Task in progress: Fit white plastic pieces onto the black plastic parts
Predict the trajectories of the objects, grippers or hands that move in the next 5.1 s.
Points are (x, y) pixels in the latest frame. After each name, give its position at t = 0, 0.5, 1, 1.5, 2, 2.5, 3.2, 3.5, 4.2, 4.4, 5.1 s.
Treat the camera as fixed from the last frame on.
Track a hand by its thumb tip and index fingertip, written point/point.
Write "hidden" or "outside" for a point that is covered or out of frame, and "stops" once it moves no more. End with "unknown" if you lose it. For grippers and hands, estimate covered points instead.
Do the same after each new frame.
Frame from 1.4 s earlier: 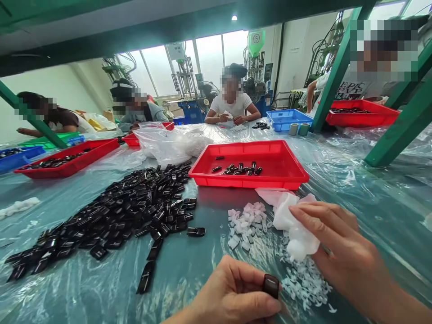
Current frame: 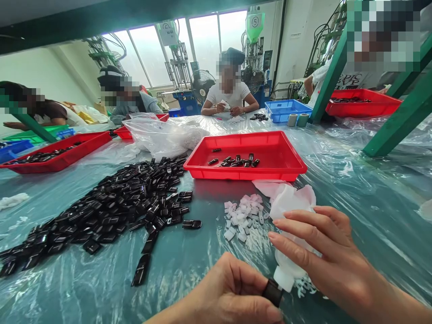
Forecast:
translucent squeeze bottle: (292, 254) (293, 252) (291, 253) (292, 256) (326, 189) (334, 184) (291, 243) (290, 251) (293, 253) (299, 231) (331, 187)
black plastic part: (273, 293) (275, 294) (276, 295) (275, 296) (271, 297) (267, 289) (268, 285) (271, 290) (271, 291) (269, 290) (266, 288)
left hand: (283, 316)/outside (290, 316)/outside (288, 318)/outside (284, 319)/outside (286, 317)/(288, 296) (280, 310)/(284, 295) (285, 314)/(284, 314) (287, 319)/(289, 319) (285, 319)/(287, 322) (283, 313)/(285, 306) (277, 307)/(283, 293)
right hand: (305, 248)/(273, 242) (301, 254)/(272, 243) (301, 250)/(271, 239) (298, 241)/(272, 244) (311, 193)/(313, 178) (320, 185)/(322, 183) (304, 229)/(276, 228) (301, 242)/(272, 236) (304, 248)/(274, 248) (305, 220)/(285, 211) (312, 185)/(332, 166)

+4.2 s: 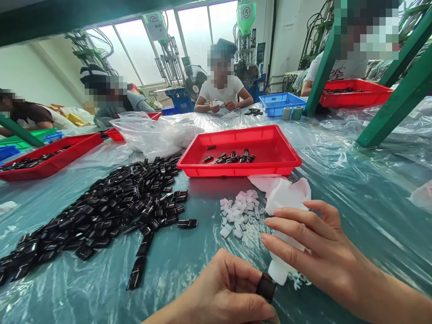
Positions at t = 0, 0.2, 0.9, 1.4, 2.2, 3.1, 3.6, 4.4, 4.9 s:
translucent squeeze bottle: (286, 249) (292, 227) (324, 180) stops
black plastic part: (266, 288) (264, 286) (261, 285) (261, 281) (259, 276) (251, 272) (251, 272) (256, 272) (257, 273)
left hand: (280, 315)/(283, 318) (278, 309)/(280, 302) (272, 303)/(279, 289) (271, 297)/(276, 286) (270, 288)/(275, 289) (274, 282)/(274, 296) (274, 279)/(272, 297) (269, 281)/(266, 293) (270, 283)/(267, 295)
right hand: (297, 243)/(268, 245) (298, 214)/(278, 206) (306, 178)/(325, 159) (267, 221)/(256, 223) (265, 241)/(266, 250) (260, 271)/(251, 283) (264, 273)/(255, 283) (277, 261)/(282, 280) (276, 256)/(281, 275)

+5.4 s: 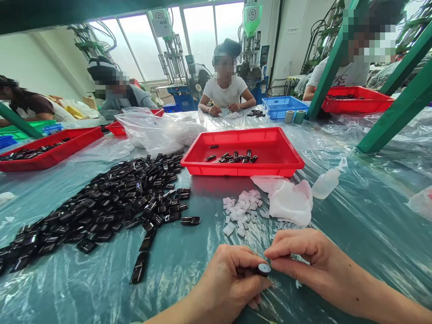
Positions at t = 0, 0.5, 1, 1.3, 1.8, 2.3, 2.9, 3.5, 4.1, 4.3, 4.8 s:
black plastic part: (262, 271) (262, 272) (260, 272) (259, 272) (259, 271) (257, 263) (255, 265) (253, 254) (249, 250) (236, 230) hidden
small white plastic piece: (265, 267) (263, 268) (261, 268) (261, 267) (260, 266) (254, 256) (248, 246) hidden hidden hidden hidden
left hand: (275, 281)/(277, 292) (275, 282)/(281, 290) (271, 283)/(278, 294) (270, 282)/(277, 294) (270, 278)/(276, 295) (267, 272)/(259, 232) (263, 247)/(253, 248) (251, 236)/(246, 241) (253, 239)/(246, 235) (240, 221)/(236, 220) (221, 146)/(220, 147)
right hand: (270, 262)/(266, 272) (271, 264)/(262, 275) (274, 270)/(260, 276) (277, 275)/(259, 275) (275, 271)/(258, 275) (284, 244)/(285, 258) (284, 239)/(284, 253) (271, 272)/(272, 272) (273, 256)/(272, 268) (272, 255)/(267, 263) (269, 259)/(268, 272)

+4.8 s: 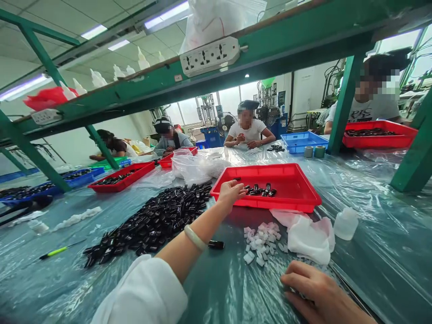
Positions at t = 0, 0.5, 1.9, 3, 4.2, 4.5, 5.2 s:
translucent squeeze bottle: (346, 224) (346, 224) (346, 224) (353, 221) (301, 266) stops
black plastic part: (216, 245) hidden (279, 296) (271, 273) (285, 294) stops
left hand: (245, 180)/(244, 180) (214, 251)/(221, 253) (282, 275)/(277, 273) (283, 279)/(277, 277) (297, 308)/(284, 308) (295, 306)/(289, 303) (297, 309)/(277, 312)
right hand: (289, 288)/(289, 303) (289, 286)/(287, 301) (290, 320)/outside (340, 212)/(341, 210) (311, 262)/(286, 257) (309, 261)/(287, 259) (309, 269)/(286, 261)

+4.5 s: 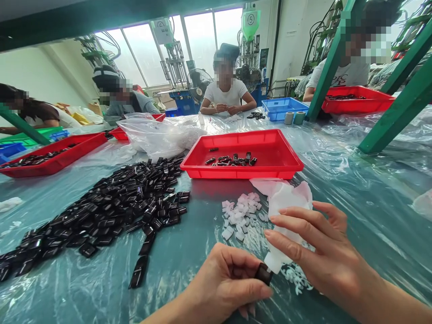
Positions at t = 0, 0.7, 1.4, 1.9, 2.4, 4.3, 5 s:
translucent squeeze bottle: (284, 245) (284, 244) (283, 247) (283, 246) (285, 247) (324, 189) (323, 191)
black plastic part: (264, 274) (265, 277) (266, 282) (266, 281) (265, 280) (251, 261) (257, 262)
left hand: (277, 291)/(268, 284) (279, 295)/(256, 300) (279, 301)/(276, 305) (275, 298)/(262, 306) (278, 299)/(269, 307) (257, 249)/(256, 269) (270, 272)/(264, 269)
right hand: (294, 239)/(269, 239) (297, 251)/(268, 242) (292, 242)/(270, 246) (296, 252)/(269, 247) (302, 253)/(269, 248) (315, 182)/(313, 177) (270, 222)/(259, 218)

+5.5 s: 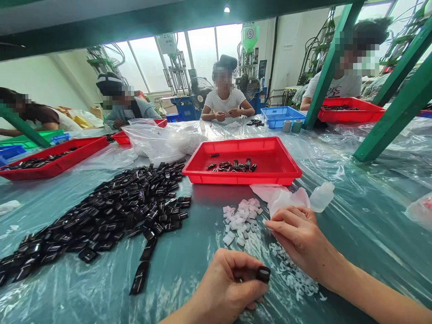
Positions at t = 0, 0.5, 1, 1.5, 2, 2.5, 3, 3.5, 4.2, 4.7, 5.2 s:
black plastic part: (263, 274) (263, 274) (261, 274) (259, 273) (261, 274) (264, 277) (269, 287) (272, 290) (271, 287) (260, 266) (259, 270)
small white plastic piece: (265, 222) (263, 264) (260, 268) (259, 267) (263, 268) (266, 272) (274, 284) (278, 289) hidden hidden hidden
left hand: (272, 287)/(269, 281) (270, 285)/(269, 282) (268, 285)/(272, 287) (268, 285)/(270, 289) (269, 285)/(267, 282) (271, 289)/(268, 286) (273, 301)/(277, 296) (281, 304)/(278, 318) (277, 301)/(284, 309) (257, 245)/(266, 273) (264, 261)/(260, 252)
right hand: (276, 228)/(266, 231) (273, 265)/(262, 276) (272, 273)/(259, 280) (270, 275)/(258, 281) (276, 247)/(267, 255) (274, 247)/(275, 262) (280, 274)/(286, 285) (279, 280)/(281, 288) (269, 276)/(278, 288) (276, 280)/(256, 244) (275, 282)/(252, 247)

